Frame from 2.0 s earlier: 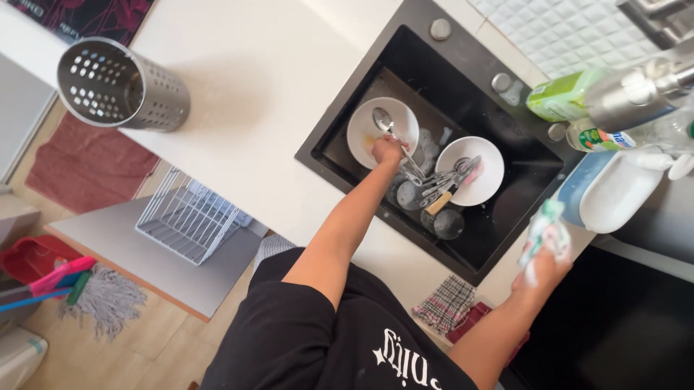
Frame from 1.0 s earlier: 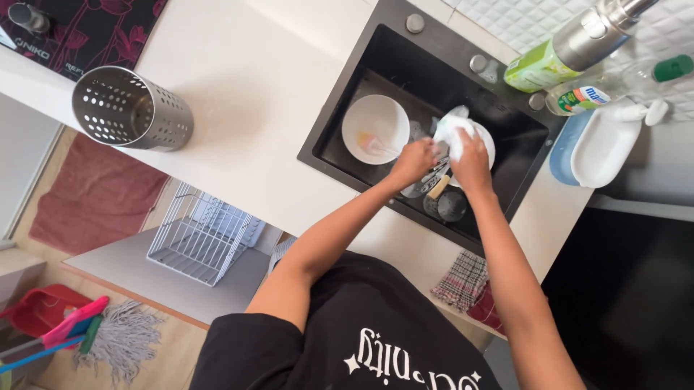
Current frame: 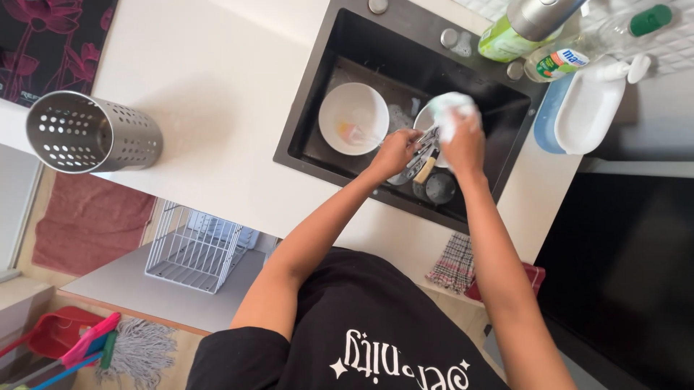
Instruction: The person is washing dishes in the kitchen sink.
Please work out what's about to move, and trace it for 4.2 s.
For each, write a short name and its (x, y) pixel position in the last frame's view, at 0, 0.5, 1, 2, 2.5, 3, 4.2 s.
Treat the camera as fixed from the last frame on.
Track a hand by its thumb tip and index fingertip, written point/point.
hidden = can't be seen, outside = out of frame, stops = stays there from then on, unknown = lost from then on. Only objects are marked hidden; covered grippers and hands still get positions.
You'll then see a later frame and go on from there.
green soapy sponge: (451, 110) (599, 125) (575, 121) (436, 130) (445, 152) (477, 159) (553, 132)
pink and yellow plastic utensils: (352, 132) (352, 132) (344, 136) (416, 140) (423, 150) (432, 139) (429, 130)
left hand: (416, 145)/(422, 133) (421, 154)/(422, 149) (378, 141)/(370, 146) (404, 153)/(404, 160) (419, 165)/(417, 164) (416, 168)/(417, 163) (332, 138)/(329, 131)
right hand: (447, 135)/(448, 111) (584, 135)/(599, 116) (566, 123)/(575, 109) (433, 145)/(440, 121) (446, 164)/(444, 146) (476, 166)/(480, 152) (542, 128)/(551, 117)

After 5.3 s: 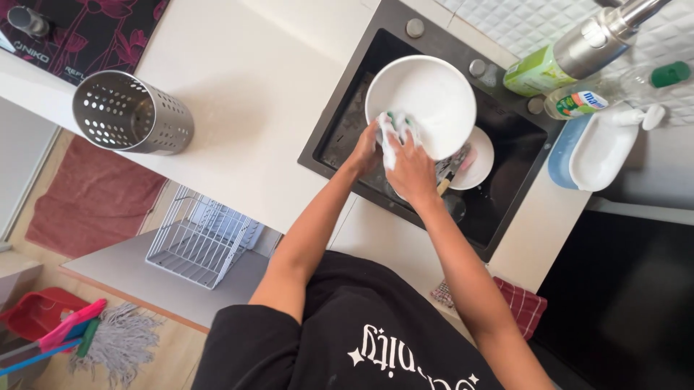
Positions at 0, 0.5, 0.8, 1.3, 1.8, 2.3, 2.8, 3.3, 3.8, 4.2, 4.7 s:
green soapy sponge: (395, 131) (455, 126) (438, 176) (452, 154) (422, 182) (496, 136) (470, 140) (459, 119) (480, 136) (464, 146) (561, 151)
large white bowl: (422, 106) (481, 150) (459, 156) (441, 177) (447, 144) (446, 139) (434, 110) (436, 151) (443, 156) (431, 156) (414, 134)
left hand: (381, 118)/(394, 115) (436, 133)/(441, 124) (442, 126)/(434, 112) (451, 140)/(445, 133) (421, 115)/(420, 122) (400, 109)/(437, 113) (412, 112)/(416, 105) (416, 149)/(421, 143) (429, 149)/(435, 143) (418, 147)/(422, 143) (394, 130)/(399, 126)
right hand: (390, 152)/(387, 120) (428, 150)/(443, 125) (446, 193)/(427, 170) (461, 176)/(439, 161) (418, 193)/(422, 166) (467, 160)/(469, 116) (459, 145)/(480, 137) (450, 120)/(442, 108) (475, 136)/(472, 120) (455, 158)/(465, 139) (545, 156)/(558, 155)

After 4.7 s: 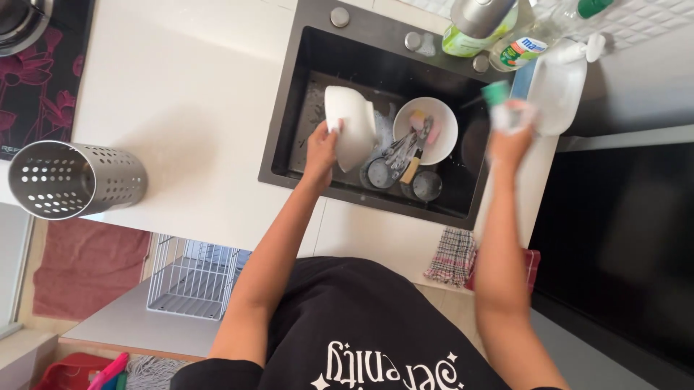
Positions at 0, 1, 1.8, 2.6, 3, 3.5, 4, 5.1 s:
green soapy sponge: (503, 105) hidden (542, 109) stops
large white bowl: (350, 127) (356, 128) (382, 109) (376, 86) (376, 54) (392, 36) (438, 75) (374, 91)
left hand: (340, 125)/(345, 119) (323, 118)/(340, 119) (365, 106)/(372, 106) (347, 103)/(359, 98) (338, 94)/(359, 84) (334, 58)/(358, 49) (379, 49)/(390, 54) (314, 77)/(334, 85)
right hand: (497, 111)/(509, 107) outside outside (418, 79)/(405, 74) (419, 54)/(405, 46) (453, 39)/(433, 20) (479, 98)/(464, 73) (422, 53)/(415, 51)

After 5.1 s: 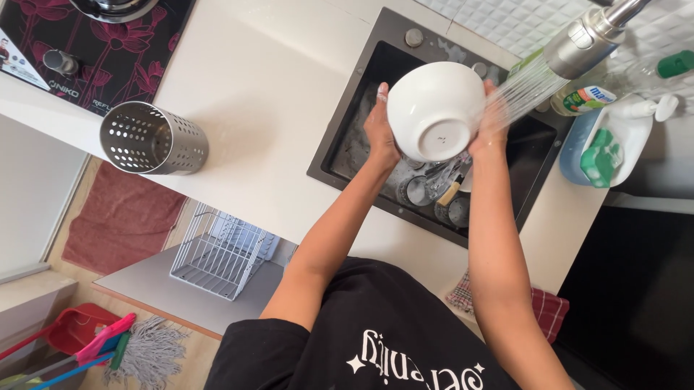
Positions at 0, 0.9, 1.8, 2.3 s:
large white bowl: (436, 112) (505, 145) (455, 125) (428, 155)
left hand: (384, 88)/(400, 99) (493, 85)/(500, 124) (444, 115)/(451, 74) (405, 129)/(402, 128)
right hand: (490, 84)/(481, 81) (536, 153)/(537, 166) (399, 181)/(409, 146) (486, 150)/(472, 147)

